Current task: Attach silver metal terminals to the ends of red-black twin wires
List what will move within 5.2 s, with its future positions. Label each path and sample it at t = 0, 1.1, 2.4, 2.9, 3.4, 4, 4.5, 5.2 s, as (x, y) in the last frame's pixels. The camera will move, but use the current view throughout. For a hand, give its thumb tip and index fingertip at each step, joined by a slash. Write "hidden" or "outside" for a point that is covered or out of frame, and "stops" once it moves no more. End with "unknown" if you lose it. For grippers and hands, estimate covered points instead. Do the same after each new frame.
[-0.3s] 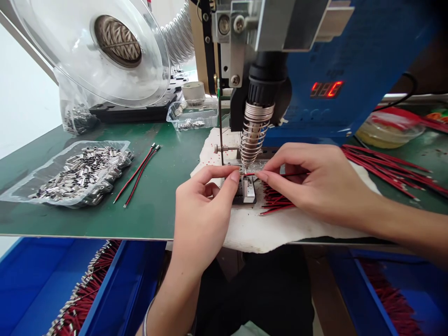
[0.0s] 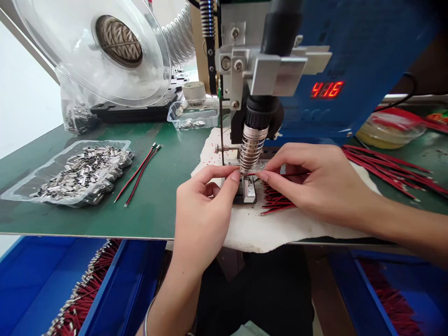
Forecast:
red-black twin wire: (281, 175) (283, 174) (283, 175) (282, 175) (282, 175) (284, 175) (283, 175) (294, 185)
left hand: (242, 172)/(239, 176) (241, 172)/(238, 177) (244, 170)/(239, 182) (241, 171)/(237, 181) (227, 165)/(229, 189) (230, 167)/(231, 191) (229, 167)/(230, 191) (284, 226)/(297, 224)
right hand: (258, 175)/(263, 182) (259, 175)/(263, 180) (269, 176)/(259, 182) (270, 176)/(261, 180) (272, 174)/(262, 179) (271, 175)/(260, 180) (270, 176)/(261, 181) (283, 185)/(285, 193)

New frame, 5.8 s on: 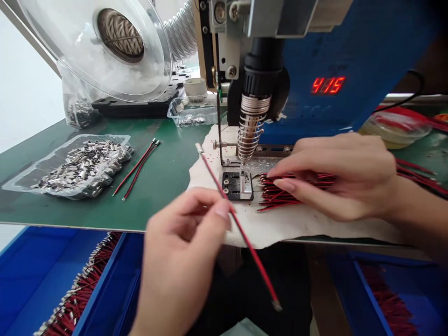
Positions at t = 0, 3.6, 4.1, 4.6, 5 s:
red-black twin wire: (238, 225) (157, 175) stops
red-black twin wire: hidden (286, 190) (288, 189) (288, 183) (285, 173)
silver metal terminal: hidden hidden hidden (165, 157) (233, 160)
right hand: (280, 184)/(274, 189) (265, 194)/(269, 204) (267, 193)/(273, 202) (269, 189)/(272, 196) (265, 174)/(261, 178)

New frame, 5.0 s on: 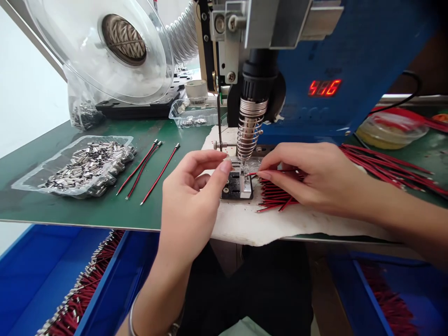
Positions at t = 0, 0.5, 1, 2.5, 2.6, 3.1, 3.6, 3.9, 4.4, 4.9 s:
silver metal terminal: (233, 160) (241, 169) stops
left hand: (233, 164)/(226, 160) (239, 167)/(240, 172) (239, 166)/(239, 172) stops
right hand: (264, 173)/(261, 177) (259, 174)/(258, 177) (258, 174)/(259, 179) (254, 172)/(257, 179) (254, 171)/(257, 177) stops

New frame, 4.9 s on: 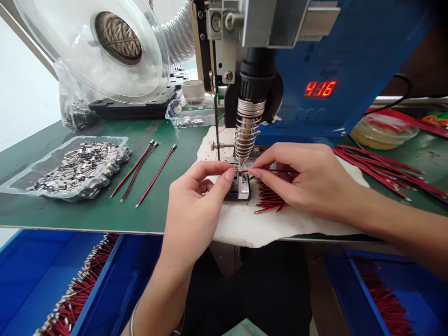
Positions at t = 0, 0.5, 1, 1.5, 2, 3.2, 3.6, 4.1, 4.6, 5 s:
left hand: (237, 171)/(233, 173) (237, 174)/(235, 177) (234, 169)/(233, 179) (235, 175)/(233, 179) (236, 174)/(234, 180) (225, 166)/(229, 180) (223, 166)/(229, 183) (220, 165)/(227, 186) (218, 164)/(226, 186) (215, 164)/(224, 187)
right hand: (255, 171)/(255, 175) (262, 174)/(256, 180) (258, 175)/(253, 183) (260, 173)/(252, 180) (264, 172)/(250, 185) (264, 172)/(252, 182) (264, 172)/(253, 180) (265, 173)/(253, 179) (268, 170)/(255, 179) (271, 172)/(262, 187)

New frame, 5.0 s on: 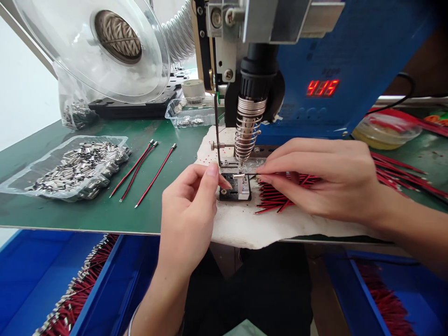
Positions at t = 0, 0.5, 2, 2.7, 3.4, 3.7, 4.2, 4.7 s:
red-black twin wire: (283, 174) (286, 177) hidden (144, 169) (147, 168) (147, 168) (145, 166) (142, 174)
silver metal terminal: (239, 175) (243, 177) hidden (164, 143) (167, 143) (165, 144) (158, 143) hidden
left hand: (215, 164)/(224, 187) (264, 203)/(288, 223) unknown
right hand: (272, 173)/(263, 187) (270, 177)/(270, 187) (291, 198)/(292, 204) (292, 196)/(296, 204) (293, 191)/(297, 203) (293, 190)/(296, 202) (292, 191)/(295, 203) (290, 191)/(293, 202)

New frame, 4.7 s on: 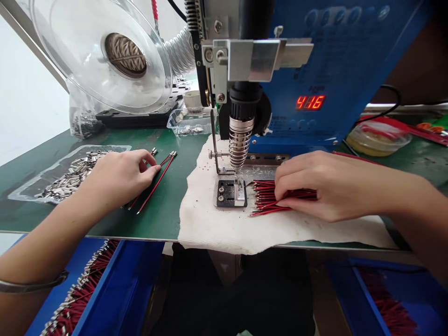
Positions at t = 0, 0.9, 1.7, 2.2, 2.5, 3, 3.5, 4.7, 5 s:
red-black twin wire: (157, 183) (148, 179) (138, 182) stops
silver metal terminal: hidden hidden hidden hidden hidden (217, 163) (231, 174) (235, 179) (234, 179)
left hand: (160, 167)/(153, 171) (155, 170)/(143, 179) unknown
right hand: (284, 198)/(287, 209) (283, 197)/(284, 207) (269, 183)/(268, 187) (258, 182)/(259, 187) (253, 181)/(258, 185) (248, 180)/(256, 185) stops

